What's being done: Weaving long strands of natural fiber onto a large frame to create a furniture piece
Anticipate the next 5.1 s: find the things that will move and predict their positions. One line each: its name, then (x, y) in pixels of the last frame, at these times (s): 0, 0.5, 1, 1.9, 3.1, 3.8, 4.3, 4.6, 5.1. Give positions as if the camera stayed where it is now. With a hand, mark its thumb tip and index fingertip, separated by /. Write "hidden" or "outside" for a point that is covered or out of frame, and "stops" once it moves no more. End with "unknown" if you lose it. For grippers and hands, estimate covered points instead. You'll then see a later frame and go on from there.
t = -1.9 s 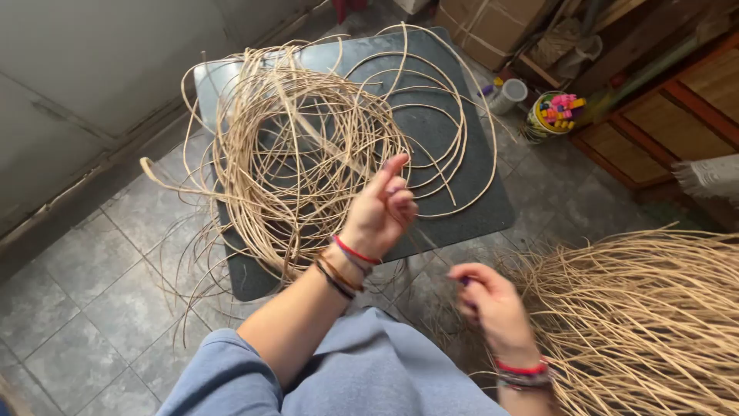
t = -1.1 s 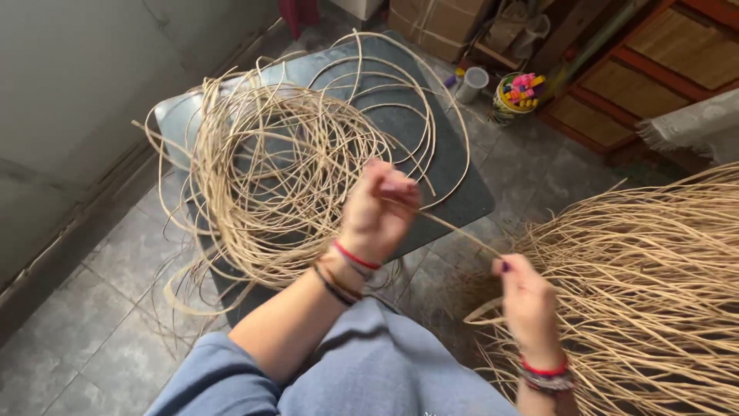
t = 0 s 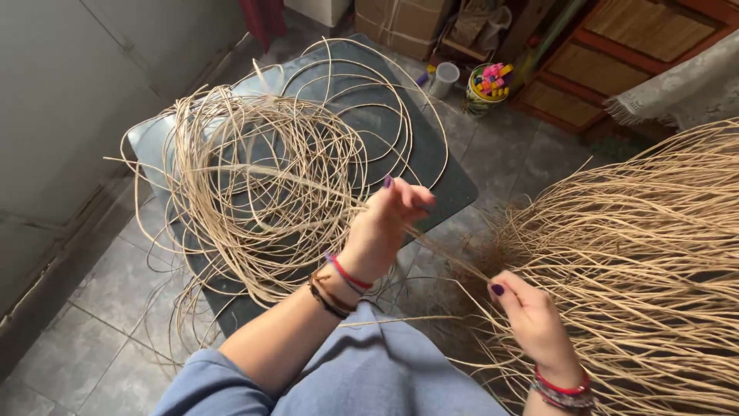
long tan fiber strand: (433, 246) (455, 254) (482, 287) outside outside outside outside outside outside
left hand: (390, 184)/(406, 207) (426, 191)/(442, 218) (486, 230)/(484, 258) outside outside outside outside outside outside
right hand: (497, 287)/(490, 302) (509, 308)/(496, 303) (490, 323)/(476, 341) outside outside outside outside outside outside

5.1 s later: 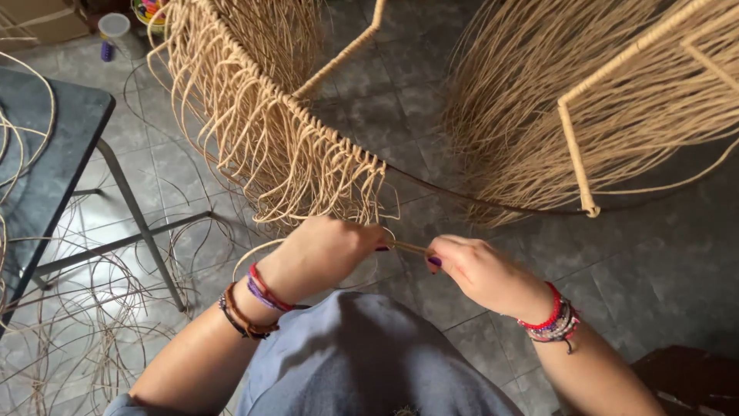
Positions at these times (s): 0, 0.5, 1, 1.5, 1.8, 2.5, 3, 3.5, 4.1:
long tan fiber strand: (408, 246) (437, 229) (441, 192) (439, 204) (446, 207) (431, 215) (427, 211) (423, 211) (412, 209)
left hand: (375, 245)/(372, 246) (383, 264)/(388, 227) (419, 199)/(412, 196) (429, 253)/(439, 248) (441, 199)/(440, 167) (354, 232)/(355, 233) (411, 199)/(408, 197) (400, 209)/(410, 206) (277, 185)/(291, 177)
right hand: (441, 254)/(433, 267) (496, 229)/(472, 214) (438, 200)/(448, 160) (435, 267)/(430, 240) (450, 233)/(453, 224) (439, 230)/(433, 235) (432, 230)/(425, 228) (418, 236)/(410, 232) (416, 237)/(405, 231)

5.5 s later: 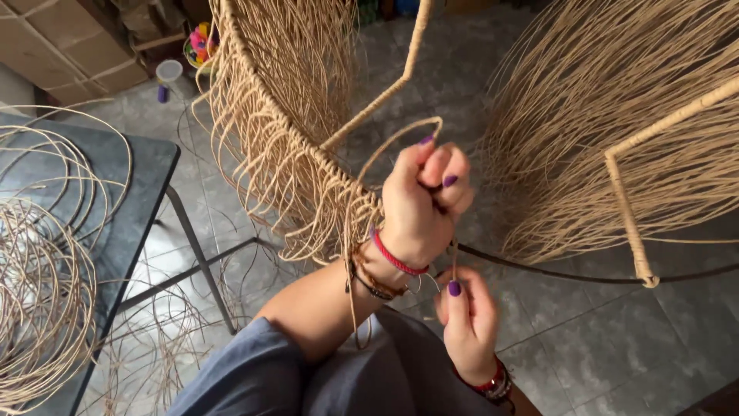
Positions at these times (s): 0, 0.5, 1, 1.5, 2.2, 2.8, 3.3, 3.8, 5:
long tan fiber strand: (454, 252) (445, 245) (409, 243) (403, 242) (368, 244) (394, 189) hidden hidden hidden
left hand: (431, 144)/(424, 183) (422, 139)/(415, 174) (348, 253)/(347, 298) (346, 251)/(347, 288) (397, 247)/(404, 246) (386, 198)/(395, 164) (265, 221)/(283, 185) outside outside
right hand: (454, 282)/(440, 283) (449, 276)/(432, 279) (407, 304)/(423, 281) (448, 251)/(450, 235) (456, 233)/(461, 228) (457, 189)/(458, 179) (341, 257)/(340, 214) (55, 294)/(10, 262) outside

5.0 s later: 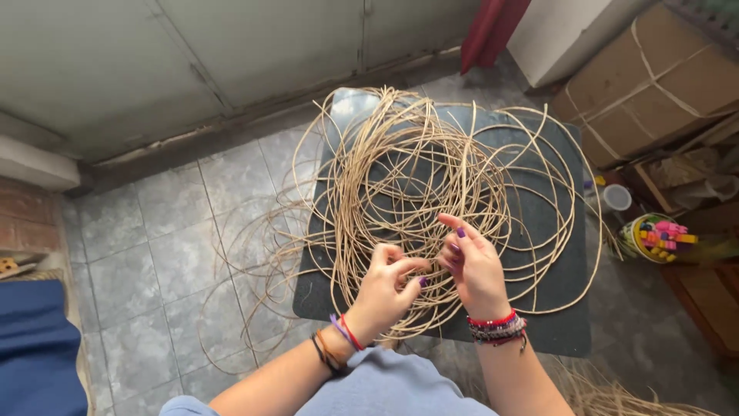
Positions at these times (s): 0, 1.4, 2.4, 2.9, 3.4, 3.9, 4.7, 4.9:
long tan fiber strand: hidden (559, 299) (587, 414) outside outside outside outside outside
left hand: (422, 283)/(429, 265) (603, 339)/(613, 354) (616, 379)/(630, 410) outside (597, 354)/(620, 391) (590, 351)/(616, 381) outside (622, 404)/outside
right hand: (458, 230)/(441, 214) outside/(554, 406) outside outside outside outside outside outside

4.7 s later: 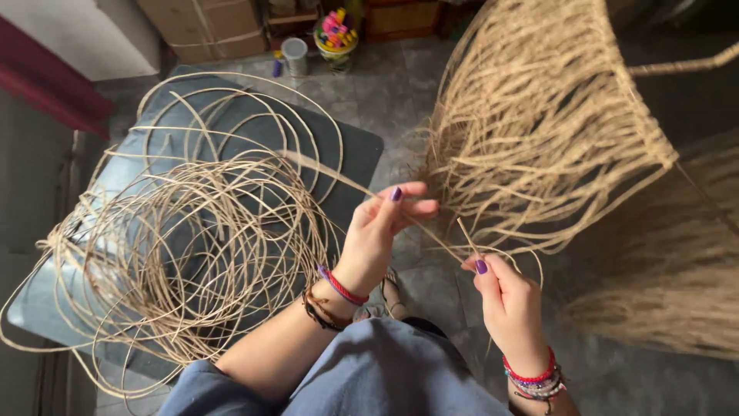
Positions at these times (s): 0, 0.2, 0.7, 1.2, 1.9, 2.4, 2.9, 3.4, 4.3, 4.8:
long tan fiber strand: (427, 233) (436, 238) (531, 260) (620, 319) (681, 335) (699, 318) (622, 276) (639, 230) (660, 253) (634, 238)
left hand: (398, 192)/(423, 187) (366, 163)/(391, 154) (550, 277)/(576, 268) (627, 265)/(647, 263) (711, 309)/(723, 308) (667, 354)/(700, 322) (558, 291)/(584, 238) (556, 206)/(571, 207) (628, 234)/(628, 236) (552, 178)/(556, 175)
right hand: (485, 265)/(467, 270) (509, 289)/(492, 293) (571, 291)/(550, 302) (655, 351)/(624, 358) (687, 366)/(663, 353) (677, 355)/(666, 349) (700, 310)/(684, 307) (716, 299)/(699, 297) (690, 286)/(678, 284) (715, 313)/(700, 321)

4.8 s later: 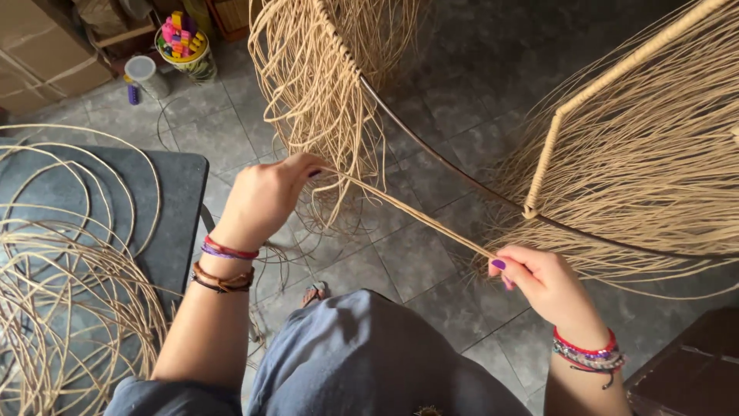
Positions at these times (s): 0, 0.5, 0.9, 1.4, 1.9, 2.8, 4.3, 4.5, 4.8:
long tan fiber strand: (410, 211) (394, 207) (407, 173) (436, 98) (444, 173) (442, 164) (449, 206) stops
left hand: (311, 172)/(320, 167) (294, 158)/(306, 148) (317, 186)/(332, 154) (386, 195)/(389, 199) (429, 187)/(420, 197) (417, 126)/(449, 135) (406, 167)/(424, 157) (354, 126)/(388, 126) (415, 175)/(428, 165)
right hand: (502, 263)/(492, 274) (484, 266)/(481, 278) (487, 238)/(484, 235) (487, 142)/(493, 118) (437, 198)/(468, 172) (455, 217)/(450, 208) (454, 243)/(444, 236) stops

